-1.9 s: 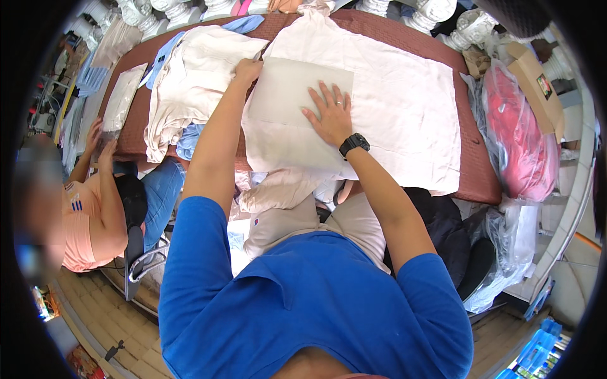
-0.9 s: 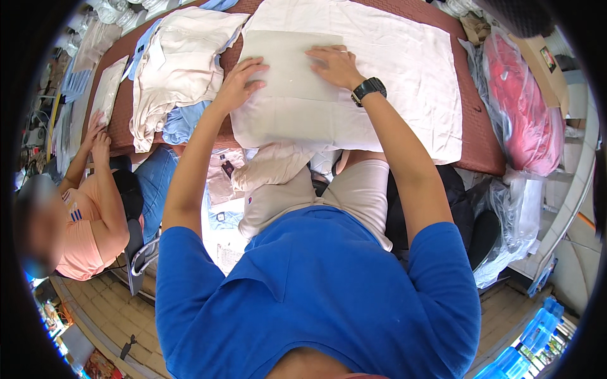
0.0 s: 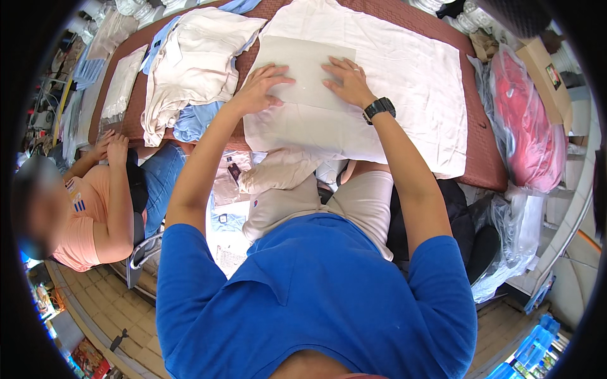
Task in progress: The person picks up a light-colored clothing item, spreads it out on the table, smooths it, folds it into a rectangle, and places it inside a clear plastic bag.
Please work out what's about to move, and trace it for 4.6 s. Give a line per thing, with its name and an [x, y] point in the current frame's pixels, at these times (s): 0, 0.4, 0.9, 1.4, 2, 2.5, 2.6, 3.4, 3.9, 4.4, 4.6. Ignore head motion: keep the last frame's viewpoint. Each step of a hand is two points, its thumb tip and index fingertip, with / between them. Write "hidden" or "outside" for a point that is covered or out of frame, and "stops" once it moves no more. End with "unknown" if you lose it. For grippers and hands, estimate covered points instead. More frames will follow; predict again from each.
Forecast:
pale pink long-sleeved shirt: [368, 89] [368, 89] [368, 89] [358, 93] [368, 73] [380, 77] [380, 78] [371, 75] [362, 65] [354, 67] [354, 67]
translucent plastic folding board: [305, 72] [306, 72] [291, 39] stops
left hand: [276, 103]/[293, 82] [276, 93]/[291, 77] [278, 92]/[290, 78] [279, 94]/[284, 84] [276, 69]/[272, 65] [277, 78]/[272, 65] [277, 77]/[272, 65] [274, 71]/[263, 57] [273, 63]/[266, 56] [274, 64]/[279, 56] [278, 64]/[278, 54]
right hand: [325, 83]/[323, 66] [326, 82]/[324, 65] [299, 165]/[306, 160] [285, 170]/[281, 162] [333, 64]/[336, 60] [438, 179]/[448, 179] [441, 176]/[448, 177] [457, 122]/[463, 122] [339, 82]/[351, 67] outside [356, 4]/[357, 3]

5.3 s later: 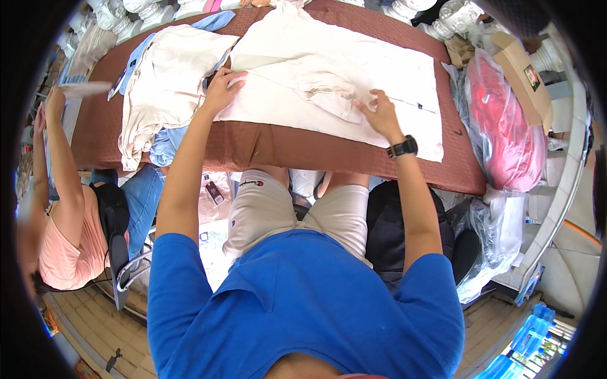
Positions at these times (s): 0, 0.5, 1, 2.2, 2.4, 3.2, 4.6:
pale pink long-sleeved shirt: [330, 83] [332, 82] [333, 80] [322, 87] [311, 82] [320, 84] [342, 102]
left hand: [245, 83]/[246, 72] [243, 82]/[244, 75] [240, 83]/[246, 79] [297, 73]/[288, 57] [292, 74]/[282, 61] [282, 74]/[279, 61] [259, 83]/[260, 74]
right hand: [356, 105]/[368, 92] [372, 121]/[372, 108] [324, 119]/[323, 110] [296, 25]/[312, 10] [291, 28]/[307, 16] [300, 16]/[306, 14] [442, 115]/[442, 108]

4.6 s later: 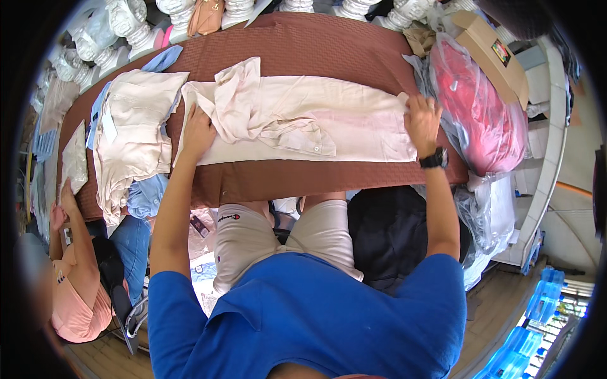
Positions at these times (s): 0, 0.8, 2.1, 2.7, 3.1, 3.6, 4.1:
pale pink long-sleeved shirt: [302, 120] [302, 118] [292, 118] [294, 118] [298, 118] [297, 120] [283, 119]
left hand: [216, 117]/[216, 105] [201, 93]/[192, 89] [199, 110]/[196, 102] [195, 101]/[189, 91] [193, 97]/[190, 88] stops
right hand: [409, 112]/[408, 105] [404, 99]/[409, 99] [258, 101]/[264, 85] [262, 68]/[266, 65] [389, 89]/[395, 89] [397, 99]/[403, 101] [400, 95]/[409, 94]

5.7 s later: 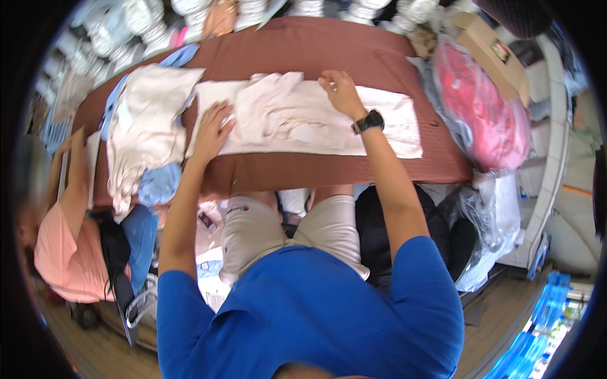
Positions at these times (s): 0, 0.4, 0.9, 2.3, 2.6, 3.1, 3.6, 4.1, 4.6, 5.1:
pale pink long-sleeved shirt: [305, 117] [296, 114] [296, 116] [316, 118] [315, 117] [314, 119] [314, 119] [303, 119] [299, 118] [284, 117]
left hand: [229, 123]/[227, 108] [236, 121]/[233, 107] [231, 119]/[228, 106] [347, 128]/[348, 123] [352, 140]/[358, 127] [378, 135]/[381, 116] [370, 126]/[370, 106] [354, 117]/[348, 92] [351, 134]/[347, 109] [340, 114]/[339, 98]
right hand: [324, 80]/[329, 75] [285, 64]/[291, 58] [339, 102]/[340, 98] [409, 143]/[407, 138] [406, 125]/[418, 124] [401, 121]/[409, 120] [401, 114]/[404, 110] [381, 109]/[379, 102] [367, 112]/[368, 98] [349, 102]/[349, 85]

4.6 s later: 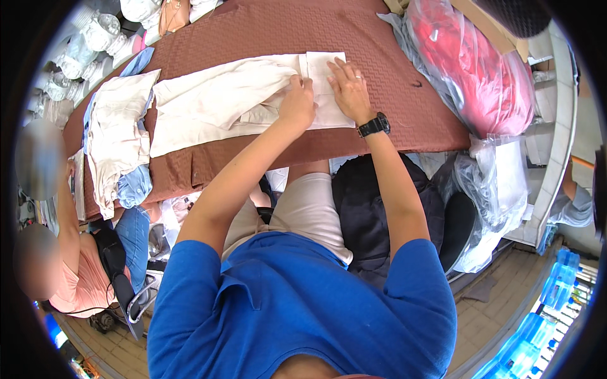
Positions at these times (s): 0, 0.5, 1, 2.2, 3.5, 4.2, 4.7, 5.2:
pale pink long-sleeved shirt: [258, 97] [240, 99] [240, 99] [240, 99] [245, 99] [203, 107] stops
left hand: [318, 106]/[310, 79] [297, 86]/[294, 69] [173, 87]/[165, 78] [283, 106]/[282, 78] [347, 112]/[351, 102] [179, 122]/[180, 108] [173, 134]/[167, 125] [169, 92]/[165, 95]
right hand: [333, 79]/[333, 64] [310, 71]/[310, 53] [246, 100]/[245, 75] [305, 75]/[307, 57] [331, 52]/[335, 49] [176, 57]/[179, 55] [171, 78]/[175, 74] [162, 80]/[166, 79]

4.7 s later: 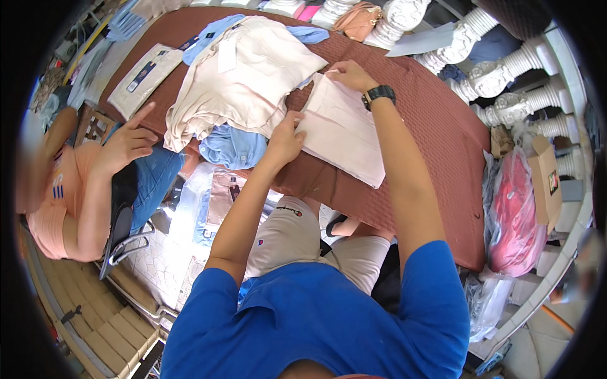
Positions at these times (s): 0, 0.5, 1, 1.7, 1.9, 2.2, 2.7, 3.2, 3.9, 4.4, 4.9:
pale pink long-sleeved shirt: [343, 128] [346, 131] [345, 130] [339, 131] [335, 129] [334, 129] [337, 121] [412, 104] [406, 162] [398, 155] [406, 157]
left hand: [305, 130]/[303, 117] [328, 92]/[318, 89] [309, 107]/[297, 92] [297, 134]/[285, 127] [295, 138]/[284, 133] [290, 137]/[280, 130] [286, 135]/[280, 123] [383, 59]/[386, 48] [352, 177]/[362, 175] [365, 170]/[370, 154] [375, 180]/[381, 173]
right hand: [327, 77]/[329, 75] [325, 73]/[325, 74] [317, 78]/[325, 76] [321, 81]/[325, 73] [316, 85]/[322, 79] [314, 80]/[321, 77] [321, 64]/[324, 66] [470, 71]/[465, 67] [413, 211]/[416, 203] [425, 183]/[433, 182] [421, 150]/[433, 144]

